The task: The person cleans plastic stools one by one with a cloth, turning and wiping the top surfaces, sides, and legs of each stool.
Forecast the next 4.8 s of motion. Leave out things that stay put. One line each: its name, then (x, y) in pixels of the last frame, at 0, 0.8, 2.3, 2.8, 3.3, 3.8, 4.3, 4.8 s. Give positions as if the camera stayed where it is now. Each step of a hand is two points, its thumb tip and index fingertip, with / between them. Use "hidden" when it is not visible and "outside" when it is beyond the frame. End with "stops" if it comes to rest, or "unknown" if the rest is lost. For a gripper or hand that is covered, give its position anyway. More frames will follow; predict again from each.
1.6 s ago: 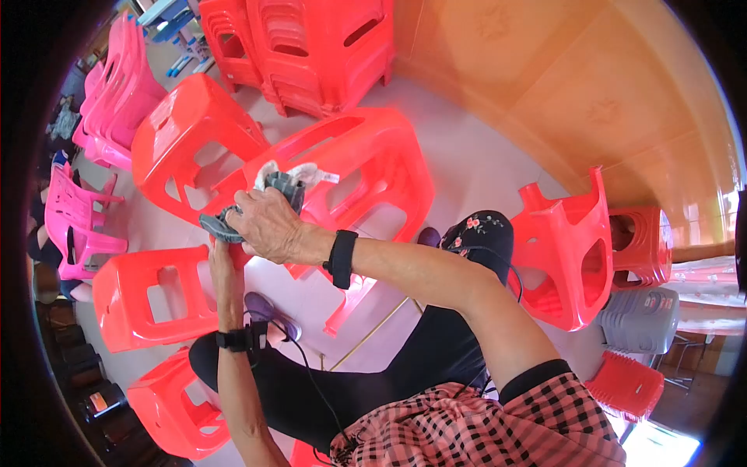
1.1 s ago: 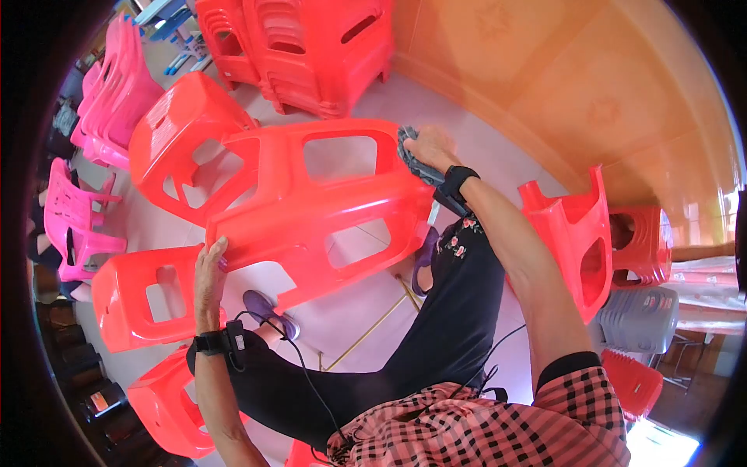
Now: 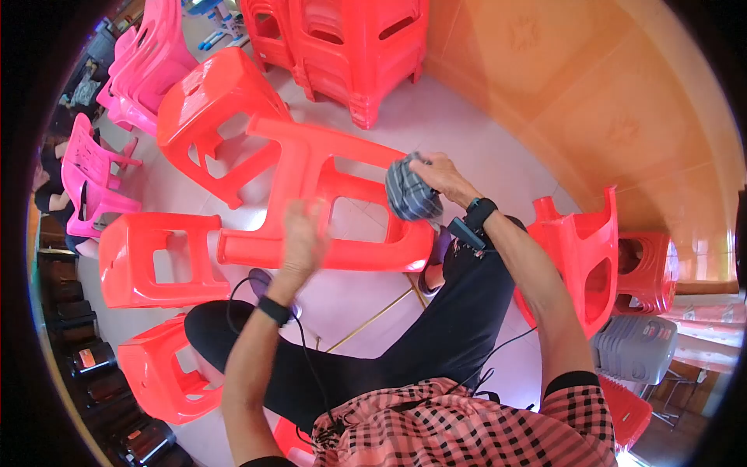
red plastic stool: (327, 196) (307, 191) (336, 190) (327, 201) (326, 202) (358, 195) (352, 192) (352, 192)
grey striped cloth: (411, 189) (306, 133) (347, 146) (413, 173) (404, 252) (378, 255) (429, 172) (446, 182)
small white rag: hidden hidden hidden (392, 173) (397, 224) (426, 190) (464, 146) hidden
left hand: (328, 223)/(322, 201) (373, 250)/(361, 245) (372, 240)/(361, 239) (369, 236)/(360, 237) (368, 233)/(361, 235) (368, 204)/(371, 205) (419, 199)/(423, 196) (376, 179)/(380, 180)
right hand: (412, 162)/(414, 164) (279, 119)/(290, 113) (348, 132)/(354, 122) (422, 166)/(436, 158) (414, 257)/(417, 254) (396, 246)/(404, 262) (465, 169)/(444, 178) (491, 170)/(449, 158)

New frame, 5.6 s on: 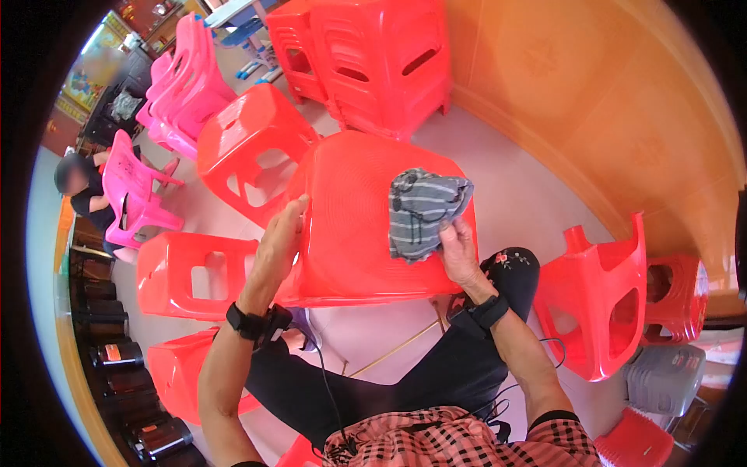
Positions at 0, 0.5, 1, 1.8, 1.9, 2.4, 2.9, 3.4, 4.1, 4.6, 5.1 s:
red plastic stool: (368, 222) (339, 229) (342, 234) (362, 217) (358, 222) (355, 228) (357, 219) (360, 222) (350, 231) (324, 224) (333, 216)
grey striped cloth: (424, 210) (336, 191) (333, 207) (282, 253) (283, 227) (375, 188) (316, 283) (342, 260) (412, 216) (377, 201) (365, 264)
left hand: (302, 204)/(318, 203) (270, 242)/(277, 237) (283, 251)/(305, 248) (300, 262)/(310, 253) (298, 262)/(307, 256) (289, 261)/(303, 253) (267, 269)/(299, 257) (281, 261)/(298, 251) (279, 256)/(261, 248) (314, 248)/(302, 223) (318, 246)/(307, 218)
right hand: (439, 217)/(428, 207) (340, 186)/(348, 190) (337, 190)/(359, 188) (270, 254)/(266, 232) (265, 219)/(268, 198) (361, 175)/(380, 158) (312, 276)/(305, 248) (340, 267)/(343, 238) (406, 210)/(428, 184) (373, 195)/(387, 165) (372, 253)/(380, 245)

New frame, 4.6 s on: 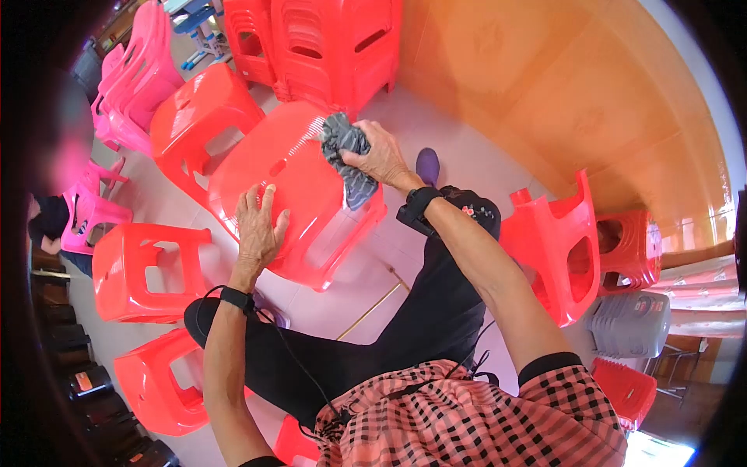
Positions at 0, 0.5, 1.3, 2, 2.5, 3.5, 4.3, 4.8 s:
red plastic stool: (292, 187) (302, 178) (293, 186) (292, 174) (285, 179) (288, 174) (277, 206) (284, 213)
grey striped cloth: (347, 158) (333, 225) (367, 167) (370, 205) (375, 212) (363, 230) (364, 247) (357, 171)
left hand: (284, 211)/(272, 185) (287, 208)/(276, 180) (264, 216)/(257, 188) (279, 209)/(258, 181) (278, 211)/(257, 180) (279, 199)/(258, 171) (242, 237)/(233, 207) (274, 228)/(266, 202)
right hand: (344, 151)/(356, 124) (341, 213)/(346, 207) (370, 167)/(381, 150) (369, 183)/(380, 191) (383, 195)/(392, 204) (376, 205)/(375, 212) (355, 233)/(346, 233) (360, 146)/(356, 148)

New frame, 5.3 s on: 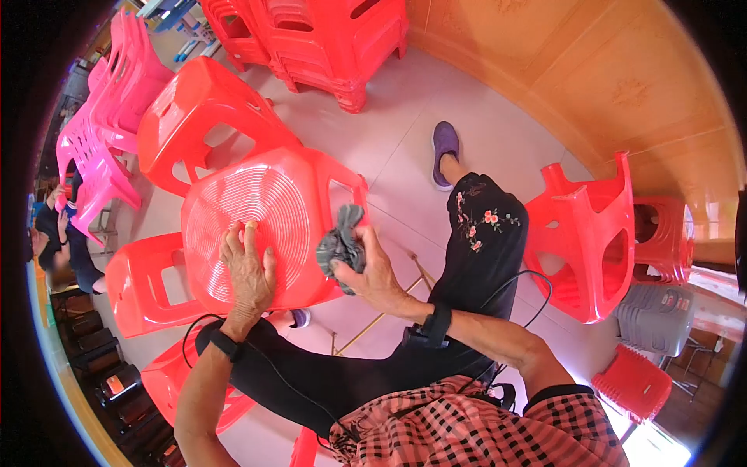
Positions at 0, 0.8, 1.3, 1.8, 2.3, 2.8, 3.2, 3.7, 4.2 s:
red plastic stool: (268, 228) (273, 216) (270, 219) (278, 214) (273, 213) (267, 214) (259, 223) (253, 233) (262, 224)
grey striped cloth: (341, 248) (360, 179) (381, 267) (360, 175) (392, 279) (390, 270) (333, 129) (261, 197) (278, 143)
small white rag: hidden hidden (401, 259) (384, 275) (384, 275) (379, 271) (349, 249) (294, 208) (222, 149)
left hand: (267, 249)/(251, 218) (266, 246)/(252, 213) (263, 240)/(249, 209) (266, 242)/(251, 212) (265, 239)/(251, 211) (265, 241)/(252, 211) (267, 240)/(251, 210) (253, 244)/(231, 219) (229, 296)/(215, 286)
right hand: (334, 258)/(349, 233) (356, 160)/(364, 163) (378, 246)/(391, 243) (356, 158)/(361, 163) (380, 268)/(391, 269) (384, 251)/(396, 254) (327, 105)/(330, 111) (236, 190)/(239, 172) (269, 108)/(275, 121)

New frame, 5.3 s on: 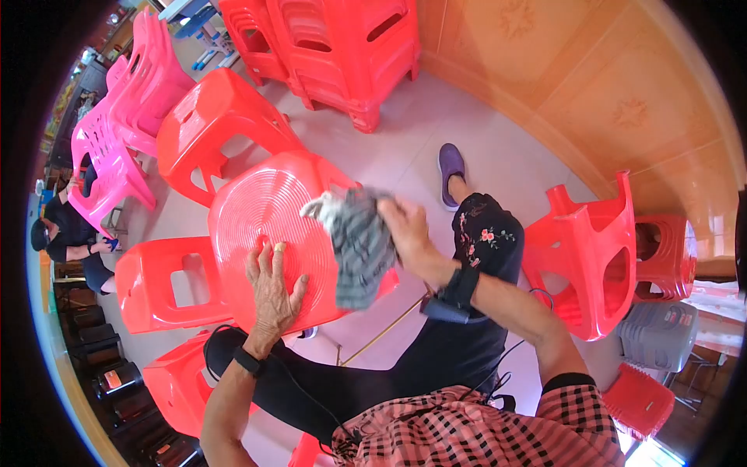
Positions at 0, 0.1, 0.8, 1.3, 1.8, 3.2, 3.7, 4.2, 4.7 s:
red plastic stool: (292, 239) (291, 238) (294, 239) (292, 239) (295, 235) (292, 231) (294, 227) (298, 228) (302, 222)
grey striped cloth: (362, 243) (350, 192) (341, 231) (381, 267) (320, 156) (373, 212) (383, 240) (404, 247) (380, 223)
small white rag: (320, 209) (316, 164) hidden hidden hidden hidden hidden hidden hidden
right hand: (380, 201)/(371, 207) (370, 149)/(361, 155) (344, 217)/(347, 200) (380, 249)/(376, 255) (321, 127)/(321, 133) (367, 190)/(373, 186) (372, 228)/(376, 226) (392, 238)/(403, 238) (370, 202)/(378, 211)

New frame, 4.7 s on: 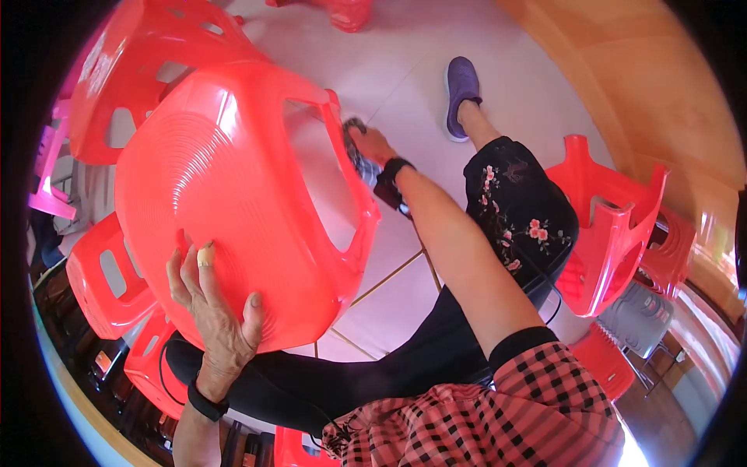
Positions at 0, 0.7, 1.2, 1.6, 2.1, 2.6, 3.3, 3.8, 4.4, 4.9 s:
red plastic stool: (239, 204) (217, 226) (202, 236) (214, 227) (221, 202) (214, 202) (191, 235) (193, 259) (190, 261) (187, 256)
grey striped cloth: (360, 152) (377, 227) (372, 268) (239, 119) (285, 69) (332, 118) (178, 32) (136, 227) (249, 191) (240, 201)
left hand: (257, 286)/(206, 240) (238, 273)/(194, 230) (238, 272)/(193, 234) (242, 275)/(196, 236) (249, 285)/(199, 244) (248, 284)/(200, 241) (247, 269)/(197, 228) (246, 270)/(191, 230) stops
right hand: (348, 125)/(357, 134) (356, 193)/(364, 199) (337, 239)/(360, 242) (206, 85)/(240, 91) (255, 48)/(278, 42) (323, 94)/(335, 100) (155, 50)/(189, 25) (134, 238)/(132, 205) (254, 108)/(207, 121) (247, 121)/(200, 131)

